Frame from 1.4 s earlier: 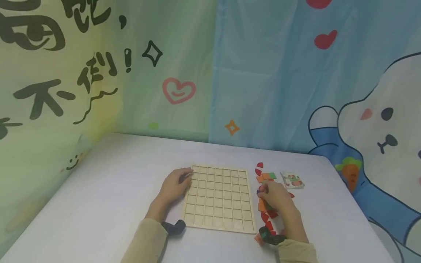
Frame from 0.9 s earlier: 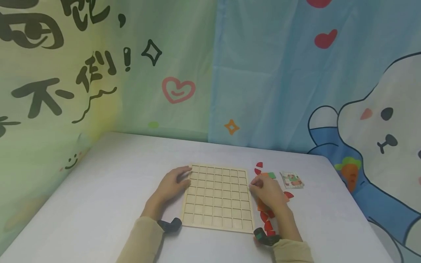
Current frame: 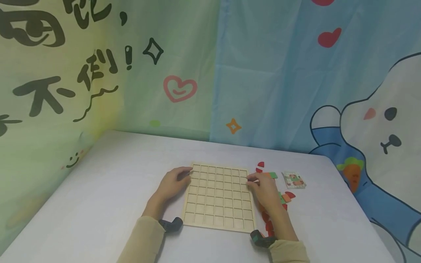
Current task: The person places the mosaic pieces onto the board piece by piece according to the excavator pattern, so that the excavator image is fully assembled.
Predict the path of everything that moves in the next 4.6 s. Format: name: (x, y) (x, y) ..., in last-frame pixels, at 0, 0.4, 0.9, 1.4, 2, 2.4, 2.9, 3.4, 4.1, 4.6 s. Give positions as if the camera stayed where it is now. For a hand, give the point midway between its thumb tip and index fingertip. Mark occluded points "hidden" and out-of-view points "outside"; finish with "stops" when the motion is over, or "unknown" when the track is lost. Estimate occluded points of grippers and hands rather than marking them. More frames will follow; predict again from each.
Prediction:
right hand: (251, 179) (250, 181) (247, 184) stops

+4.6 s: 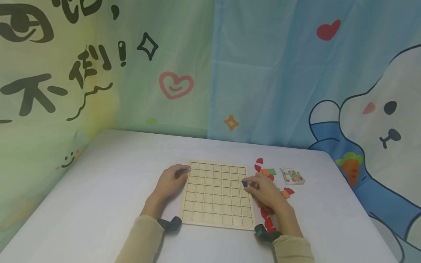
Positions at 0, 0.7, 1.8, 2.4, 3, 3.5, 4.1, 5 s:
orange square tile: (265, 172) (265, 172) (265, 172) (264, 176) (268, 178) (260, 181) (245, 192) (244, 193)
right hand: (247, 183) (249, 181) (281, 176) (272, 175) (271, 175) (262, 176) (249, 188) (278, 175)

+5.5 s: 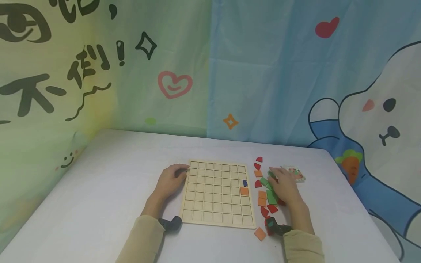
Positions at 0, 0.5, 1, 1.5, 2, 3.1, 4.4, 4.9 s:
green square tile: (264, 181) (264, 181) (264, 180) (238, 179) (234, 182) stops
green square tile: (271, 174) (271, 174) (271, 174) (271, 174) (271, 174) (269, 174) (268, 173) (235, 190)
right hand: (272, 171) (263, 173) (266, 178) (244, 174) (239, 178) (274, 172) (269, 170) (239, 185)

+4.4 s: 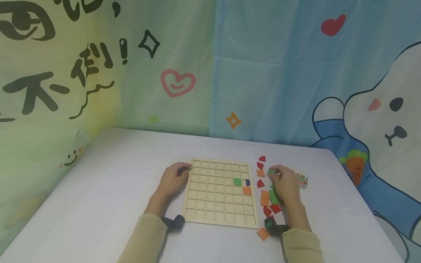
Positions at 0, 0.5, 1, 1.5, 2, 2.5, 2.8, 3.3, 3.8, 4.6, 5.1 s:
green square tile: (271, 172) (238, 189) stops
orange square tile: (261, 173) (261, 173) (261, 173) (260, 173) (260, 174) (258, 174) (258, 175) (252, 173) (231, 188) (230, 189) (257, 177)
right hand: (272, 169) (242, 185) (242, 185) (246, 182) (263, 173) (261, 174) (261, 172) (254, 171) (234, 184) (233, 185) (260, 174)

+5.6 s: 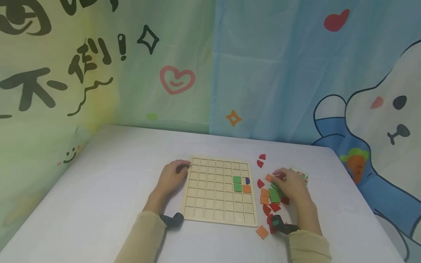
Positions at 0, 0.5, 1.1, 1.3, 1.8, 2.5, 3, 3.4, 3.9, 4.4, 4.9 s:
green square tile: (274, 186) (274, 185) (272, 182) (244, 179) (229, 187) stops
green square tile: (277, 187) (277, 187) (277, 187) (277, 187) (277, 187) (275, 186) (274, 185) (273, 185) (222, 187) stops
right hand: (275, 176) (278, 184) (270, 176) (249, 175) (232, 184) (273, 180) (279, 184) (276, 183) (228, 181) (224, 182) (238, 181)

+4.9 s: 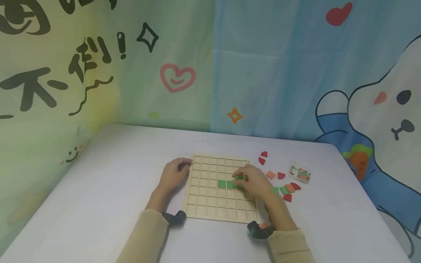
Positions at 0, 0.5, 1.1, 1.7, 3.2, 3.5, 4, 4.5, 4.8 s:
green square tile: (276, 190) (275, 191) (275, 193) (264, 170) (221, 176) stops
right hand: (240, 179) (277, 194) (277, 194) (264, 170) (226, 172) (226, 173) (255, 163) (282, 174) (282, 173)

